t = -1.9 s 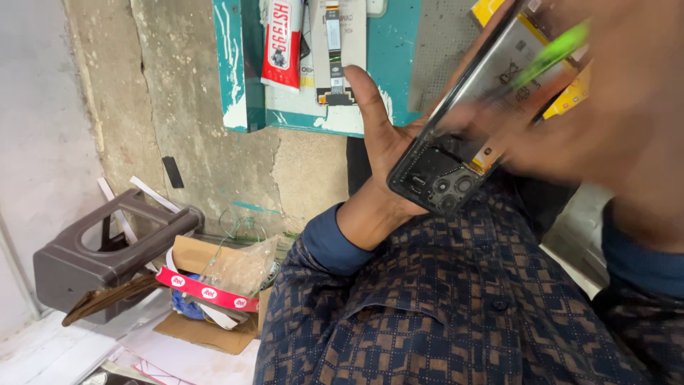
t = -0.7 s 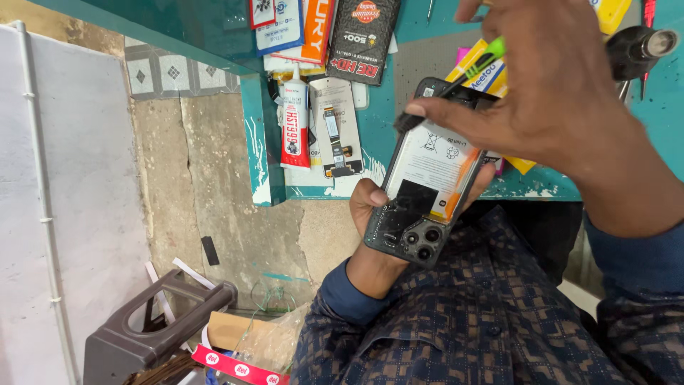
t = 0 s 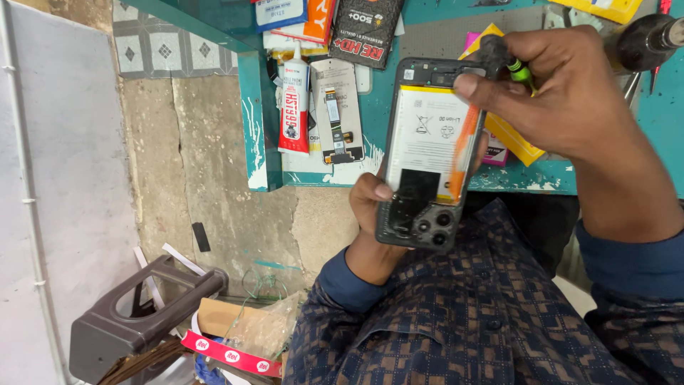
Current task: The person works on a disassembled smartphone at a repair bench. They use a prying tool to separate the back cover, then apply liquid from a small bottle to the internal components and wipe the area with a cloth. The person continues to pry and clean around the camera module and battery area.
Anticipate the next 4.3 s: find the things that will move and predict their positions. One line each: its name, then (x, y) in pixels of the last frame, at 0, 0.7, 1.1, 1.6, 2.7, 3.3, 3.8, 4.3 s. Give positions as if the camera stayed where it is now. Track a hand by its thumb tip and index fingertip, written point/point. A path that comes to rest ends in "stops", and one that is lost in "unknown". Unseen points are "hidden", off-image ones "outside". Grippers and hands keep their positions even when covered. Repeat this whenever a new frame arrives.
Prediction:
black smartphone with exposed battery: (432, 153) (464, 182) (451, 173) (449, 176) (428, 147) (405, 151) (421, 158) (423, 160)
green and black toothbrush: (517, 71) (496, 82) (532, 77) (490, 103) (541, 99) (442, 117) (475, 123) (502, 122)
left hand: (381, 189)/(432, 109) (459, 160)/(454, 136) (450, 155)/(427, 100) (453, 163)/(423, 102) (400, 136)/(385, 117) (412, 143)/(379, 116) (409, 147)/(387, 126) (399, 152)/(364, 124)
right hand: (470, 89)/(473, 80) (440, 120)/(447, 68) (457, 98)/(491, 51) (446, 88)/(482, 42) (482, 112)/(486, 58) (395, 138)/(413, 109) (420, 137)/(452, 118) (441, 130)/(472, 119)

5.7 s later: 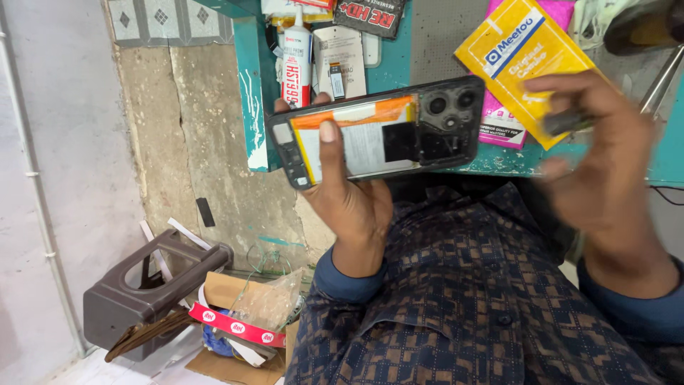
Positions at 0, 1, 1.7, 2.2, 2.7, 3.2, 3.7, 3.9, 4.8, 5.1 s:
black smartphone with exposed battery: (376, 134) (479, 175) (475, 180) (477, 182) (472, 184) (476, 189) (487, 199) stops
green and black toothbrush: (582, 120) (595, 80) (547, 100) (654, 100) (602, 101) (584, 98) (580, 110) (581, 111) (600, 126) outside
left hand: (324, 130)/(285, 101) (480, 150)/(488, 102) (478, 154)/(473, 101) (483, 158)/(474, 102) (483, 157)/(475, 96) (488, 167)/(492, 126) (507, 176)/(508, 148) (511, 177)/(505, 138) (514, 183)/(514, 154) (506, 178)/(510, 150)
right hand: (521, 129)/(547, 115) (515, 123)/(525, 65) (492, 128)/(515, 83) (561, 119)/(609, 69) (515, 127)/(563, 71) (497, 195)/(498, 88) (497, 136)/(496, 117) (498, 139)/(501, 119) (507, 143)/(502, 118) (599, 105)/(605, 94)

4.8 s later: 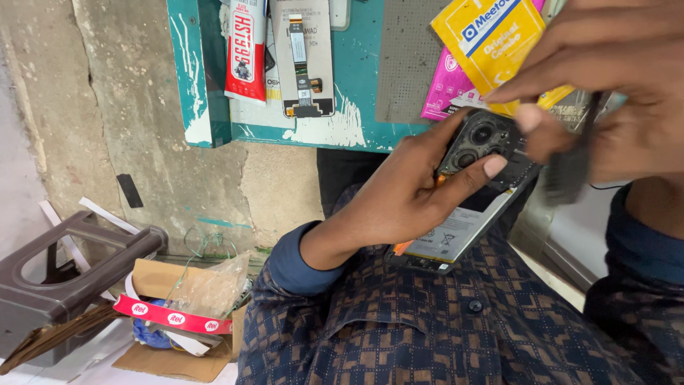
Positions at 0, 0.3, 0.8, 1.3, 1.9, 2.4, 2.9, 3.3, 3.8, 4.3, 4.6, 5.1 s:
black smartphone with exposed battery: (468, 190) (474, 189) (412, 187) (417, 182) (474, 182) (491, 191) (485, 192) (481, 190) (474, 184) (477, 190) stops
green and black toothbrush: (591, 112) (673, 85) (503, 60) (512, 58) stops
silver metal tweezers: (602, 87) (602, 87) (602, 87) (602, 87) (624, 108) (665, 147) (624, 165) (622, 185) (593, 191) (613, 187) (608, 187) (604, 184)
left hand: (495, 170)/(493, 138) (493, 165)/(493, 134) (428, 150)/(430, 131) (433, 148)/(434, 130) (492, 152)/(497, 130) (532, 163)/(536, 125) (533, 160)/(528, 129) (525, 159)/(527, 121) (520, 153)/(519, 115) (516, 156)/(518, 127) stops
right hand: (493, 126)/(492, 97) (574, 91)/(580, 80) (504, 76)/(515, 43) (596, 99)/(634, 94) (658, 127)/outside (597, 144)/(661, 122) (556, 138)/(559, 118) (536, 149)/(568, 141) (522, 173)/(556, 153) (533, 135)/(565, 137) (527, 145)/(546, 148) (524, 149)/(576, 154)

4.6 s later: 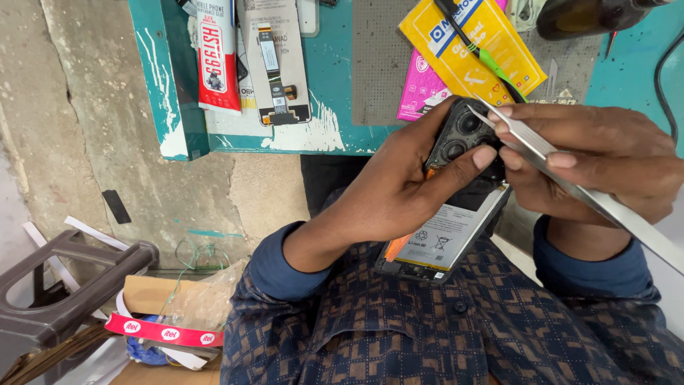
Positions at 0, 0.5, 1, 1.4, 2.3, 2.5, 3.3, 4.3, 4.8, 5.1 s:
black smartphone with exposed battery: (449, 195) (446, 192) (445, 193) (447, 192) (433, 206) (430, 213) (426, 229) (410, 223) (407, 193) (405, 189)
silver metal tweezers: (579, 184) (574, 181) (572, 184) (582, 146) (498, 183) (495, 193) (506, 222) (569, 77) hidden hidden
left hand: (487, 161)/(489, 131) (485, 158)/(488, 127) (480, 154)/(483, 125) (482, 160)/(483, 120) (484, 177)/(492, 132) (474, 192)/(484, 131) (476, 216)/(484, 174) (451, 202)/(465, 176) (429, 166)/(440, 139) (429, 161)/(438, 130)
right hand: (499, 145)/(518, 147) (496, 149)/(546, 153) (500, 148)/(528, 151) (518, 132)/(534, 125) (532, 142)/(492, 119) (520, 159)/(485, 135) (518, 158)/(504, 152) (543, 112)/(520, 111) (643, 72)/(644, 63) unknown

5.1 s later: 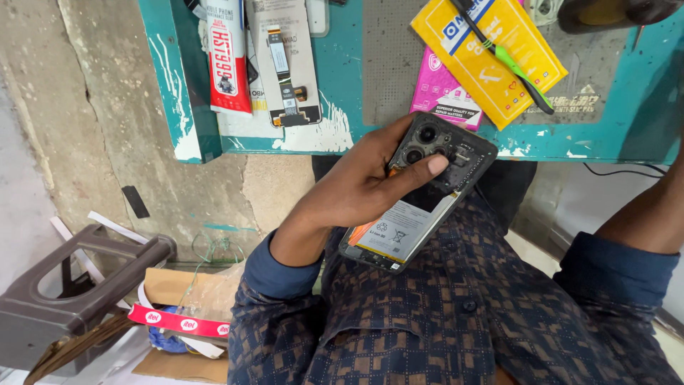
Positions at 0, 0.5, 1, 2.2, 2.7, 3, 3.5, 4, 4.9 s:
black smartphone with exposed battery: (418, 192) (417, 195) (406, 192) (394, 158) (414, 151) (426, 118) (412, 92) (436, 95) (416, 86)
green and black toothbrush: (501, 52) (501, 52) (500, 54) (587, 125) (628, 106) (625, 98) (549, 170) (574, 111) (472, 119)
left hand: (442, 165)/(452, 133) (437, 167)/(450, 130) (425, 164)/(434, 128) (404, 106)/(407, 71) (422, 96)/(427, 59) (429, 73)/(429, 32) (395, 41)/(389, 9) (426, 50)/(416, 9) (344, 28)/(398, 9)

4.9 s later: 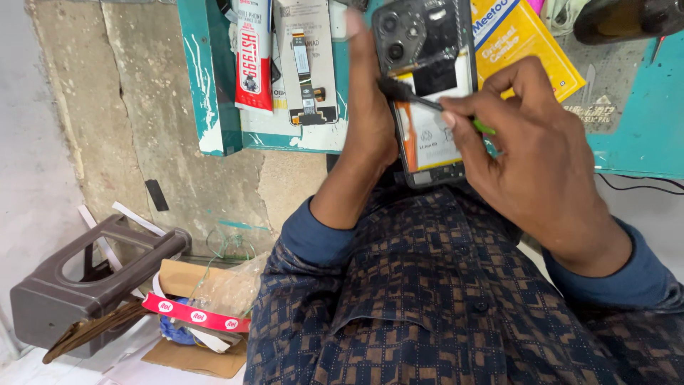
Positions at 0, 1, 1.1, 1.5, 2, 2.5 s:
black smartphone with exposed battery: (427, 91) (381, 58) (383, 60) (404, 69) (415, 72) (460, 62)
green and black toothbrush: (479, 123) (617, 104) (616, 105) (610, 108) stops
left hand: (360, 34)/(413, 18) (337, 5)/outside (338, 9)/outside (363, 24)/(364, 2) (383, 30)/(384, 14) (414, 46)/outside
right hand: (456, 128)/(454, 108) (599, 119)/(601, 105) (603, 117)/(607, 99) (527, 116)/(518, 108) (535, 100)/(558, 100) (452, 156)/(482, 60)

